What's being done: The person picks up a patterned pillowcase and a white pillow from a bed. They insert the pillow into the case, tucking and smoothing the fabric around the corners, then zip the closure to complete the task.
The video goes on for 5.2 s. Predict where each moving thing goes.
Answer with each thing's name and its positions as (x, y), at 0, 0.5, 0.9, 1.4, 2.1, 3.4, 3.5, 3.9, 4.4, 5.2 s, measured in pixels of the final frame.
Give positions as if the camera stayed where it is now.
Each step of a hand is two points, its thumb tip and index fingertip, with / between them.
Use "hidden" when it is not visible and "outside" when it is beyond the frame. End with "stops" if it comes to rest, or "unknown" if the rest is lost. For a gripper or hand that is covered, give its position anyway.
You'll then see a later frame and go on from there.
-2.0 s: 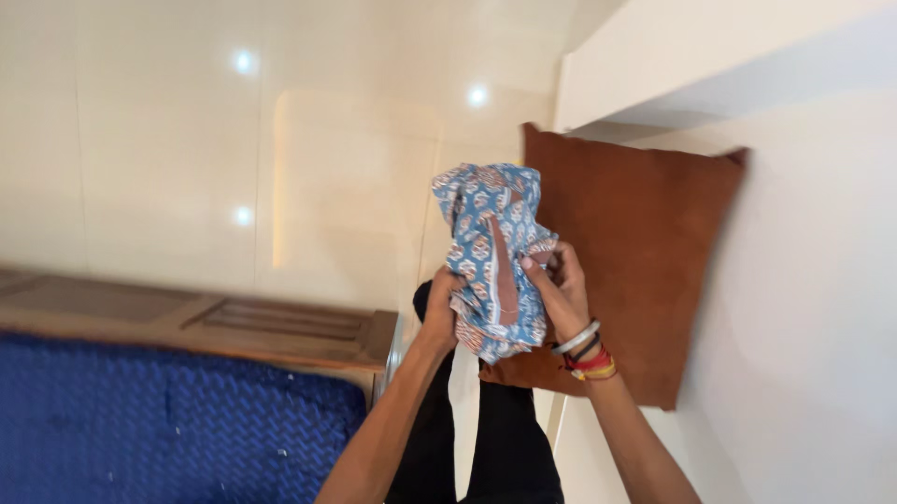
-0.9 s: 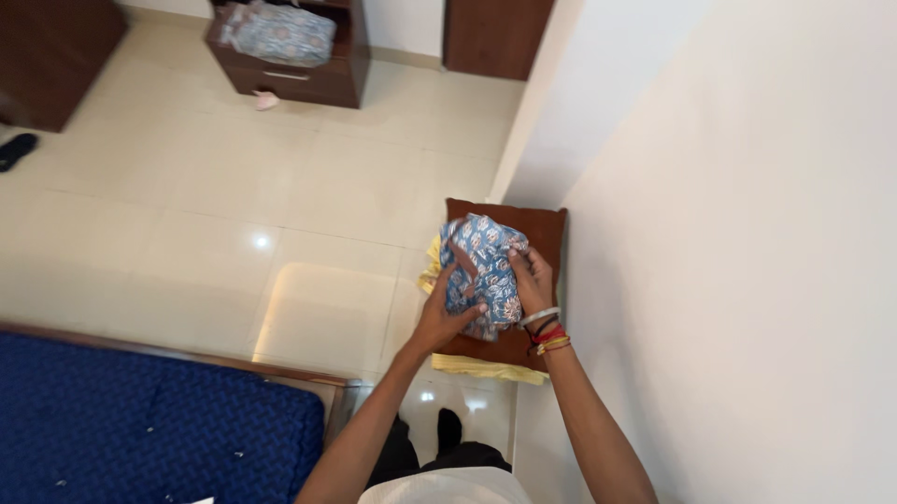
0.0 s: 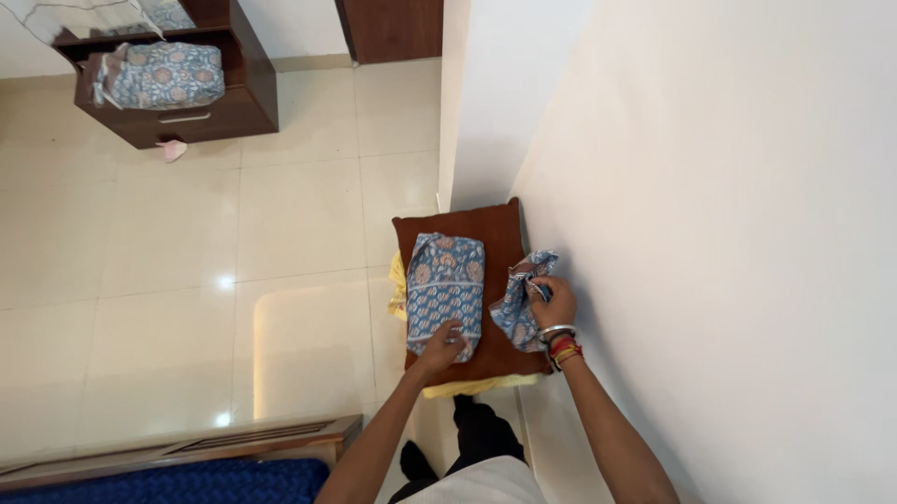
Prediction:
blue floral pillowcase: (521, 301) (527, 284) (527, 284) (527, 284) (527, 284) (527, 284) (527, 284) (532, 245) (541, 223) (400, 365)
blue floral pillowcase: (446, 294) (470, 288) (461, 280) (355, 305) (365, 401) (462, 240) (461, 237) (460, 215) (452, 207) (475, 269)
left hand: (466, 340)/(460, 319) (452, 315)/(428, 294) (450, 301)/(441, 298) (365, 329)/(358, 335) (337, 387)/(311, 364) (447, 220)/(451, 210) (463, 220)/(465, 213) (488, 242)/(480, 220) (504, 236)/(489, 210) (390, 354)/(358, 305)
right hand: (537, 294)/(536, 281) (507, 285)/(506, 272) (460, 310)/(460, 295) (393, 292)/(385, 286) (370, 317)/(357, 327) (507, 229)/(503, 221) (511, 241)/(514, 231) (503, 285)/(520, 254) (546, 262)/(555, 237) (442, 319)/(436, 313)

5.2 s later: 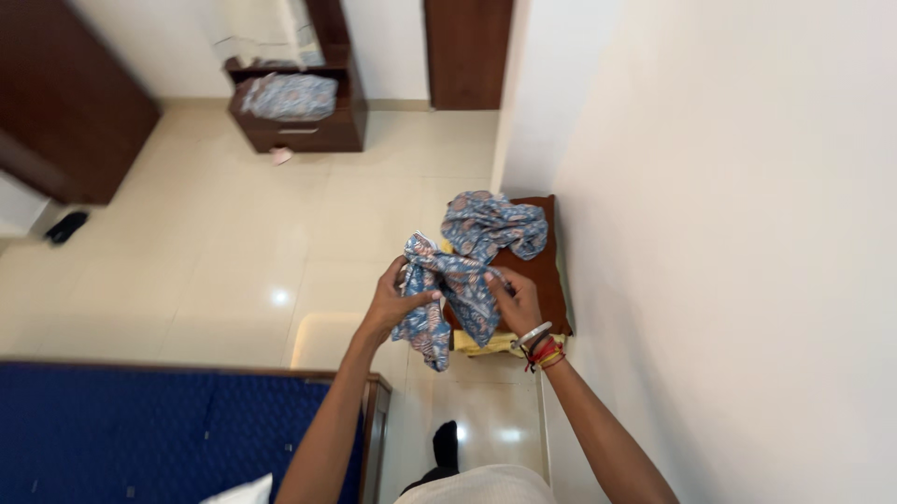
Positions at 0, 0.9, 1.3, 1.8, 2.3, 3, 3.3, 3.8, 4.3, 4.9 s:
blue floral pillowcase: (448, 291) outside outside outside outside outside outside outside outside outside
left hand: (439, 294)/(420, 257) outside outside outside outside outside outside outside outside outside
right hand: (486, 275)/(481, 275) (333, 416)/(341, 419) outside outside outside outside outside outside outside outside

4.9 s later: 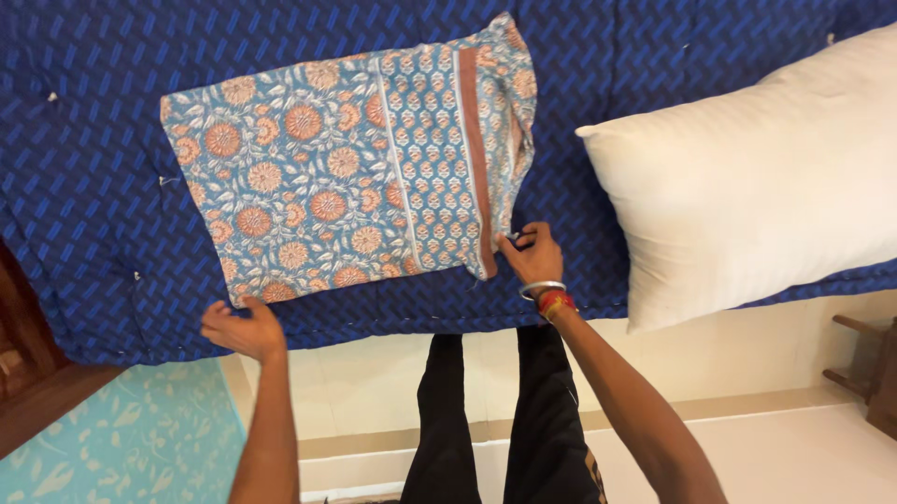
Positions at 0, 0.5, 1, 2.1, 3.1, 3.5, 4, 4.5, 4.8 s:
blue floral pillowcase: (350, 168) (324, 257) (324, 257) (317, 171) (349, 170) (347, 166) (351, 162) (326, 177) (308, 176)
white pillow: (764, 189) (697, 188) (674, 195) (634, 145) (659, 165) (676, 203) (641, 202) (592, 144) (560, 162)
left hand: (246, 299)/(220, 306) (542, 314)/(528, 298) (592, 252)/(555, 224) (472, 258)/(459, 241) (473, 230)/(464, 228) (441, 229)/(437, 224) (444, 234)/(438, 225) (434, 240)/(421, 215) (397, 242)/(401, 232)
right hand: (498, 237)/(527, 232) (575, 302)/(570, 286) (671, 334)/(630, 243) (588, 207)/(581, 153) (627, 213)/(639, 199) (646, 252)/(655, 241) (596, 268)/(581, 241) (543, 183)/(546, 185) (505, 245)/(502, 222)

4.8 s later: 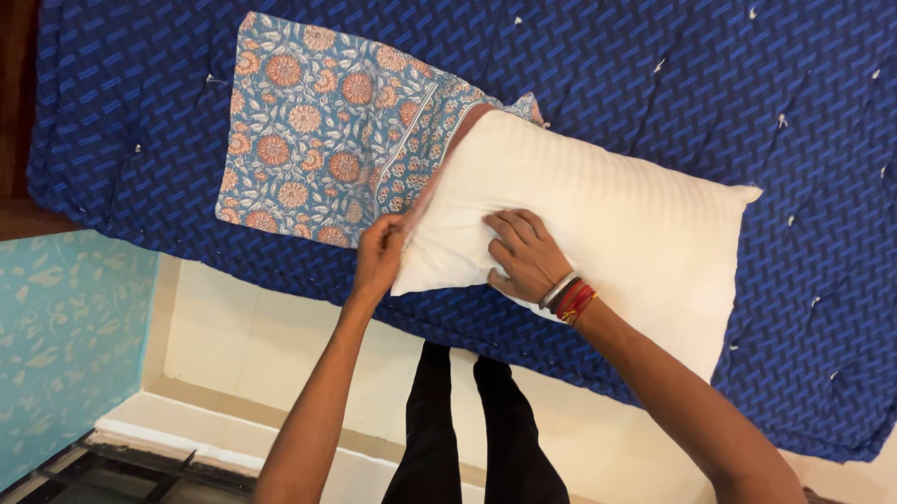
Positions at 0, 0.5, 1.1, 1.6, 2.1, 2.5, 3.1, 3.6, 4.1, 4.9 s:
blue floral pillowcase: (350, 137) (324, 123) (365, 124) (369, 115) (358, 91) (383, 91) (405, 80) (387, 80) (415, 115) (412, 112)
white pillow: (575, 231) (563, 228) (561, 236) (520, 261) (534, 251) (533, 255) (485, 265) (470, 270) (477, 290) (460, 289)
left hand: (400, 231)/(408, 225) (415, 255)/(401, 236) (424, 226)/(415, 230) (418, 228)/(410, 227) (437, 240)/(434, 223) (430, 210)/(423, 207) (417, 205)/(410, 198) (403, 194)/(404, 188) (443, 231)/(434, 229) (409, 228)/(394, 220)
right hand: (493, 271)/(498, 249) (483, 239)/(476, 204) (477, 195)/(483, 178) (540, 130)/(546, 105) (549, 124)/(560, 116) (569, 172)/(595, 202) (560, 200)/(579, 190) (476, 184)/(473, 177) (489, 233)/(491, 224) (544, 215)/(546, 201)

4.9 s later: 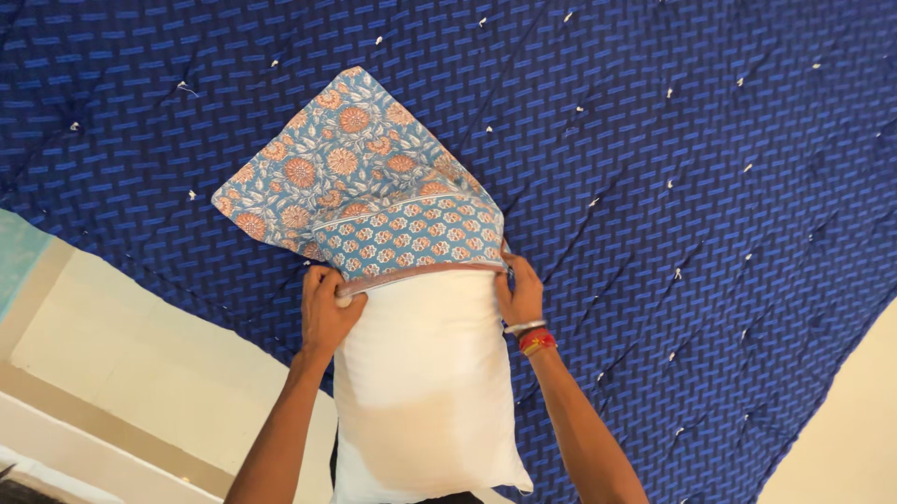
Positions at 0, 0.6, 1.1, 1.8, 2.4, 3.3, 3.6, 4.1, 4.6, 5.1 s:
blue floral pillowcase: (367, 189) (395, 188) (437, 200) (378, 177) (388, 200) (375, 202) (370, 170) (363, 173) (335, 128) (326, 156)
white pillow: (423, 357) (440, 348) (505, 365) (388, 351) (407, 370) (376, 356) (361, 330) (356, 341) (322, 358) (302, 351)
left hand: (362, 294)/(343, 287) (374, 289)/(363, 276) (424, 293)/(420, 268) (302, 285)/(244, 261) (354, 319)/(340, 292) (303, 273)/(306, 265) (396, 282)/(390, 232) (380, 266)/(367, 247) (325, 243)/(299, 225) (279, 238)/(281, 214)
right hand: (502, 271)/(504, 257) (542, 251)/(540, 247) (390, 317)/(389, 298) (412, 245)/(408, 226) (471, 294)/(470, 257) (420, 282)/(427, 272) (417, 267)/(410, 235) (435, 251)/(438, 227) (360, 249)/(363, 207) (340, 264)/(343, 243)

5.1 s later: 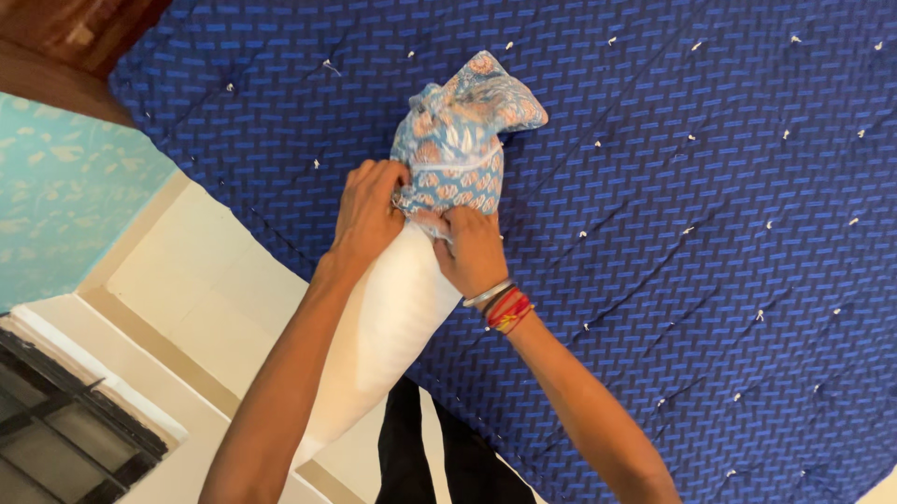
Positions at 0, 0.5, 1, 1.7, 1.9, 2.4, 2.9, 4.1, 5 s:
blue floral pillowcase: (455, 144) (485, 151) (455, 147) (373, 109) (365, 96) (372, 96) (373, 102) (349, 82) (332, 77)
white pillow: (385, 308) (420, 312) (415, 308) (345, 257) (351, 258) (353, 246) (344, 246) (340, 248) (334, 238)
left hand: (394, 205)/(404, 184) (437, 205)/(429, 204) (400, 210)/(401, 187) (313, 203)/(283, 159) (370, 212)/(342, 155) (363, 185)/(362, 165) (344, 193)/(350, 183) (320, 164)/(327, 151) (279, 167)/(257, 147)
right hand: (437, 241)/(446, 224) (487, 234)/(497, 226) (470, 245)/(473, 227) (440, 214)/(448, 190) (424, 177)/(434, 144) (412, 216)/(423, 189) (414, 212)/(421, 194) (369, 186)/(372, 164) (421, 188)/(430, 125)

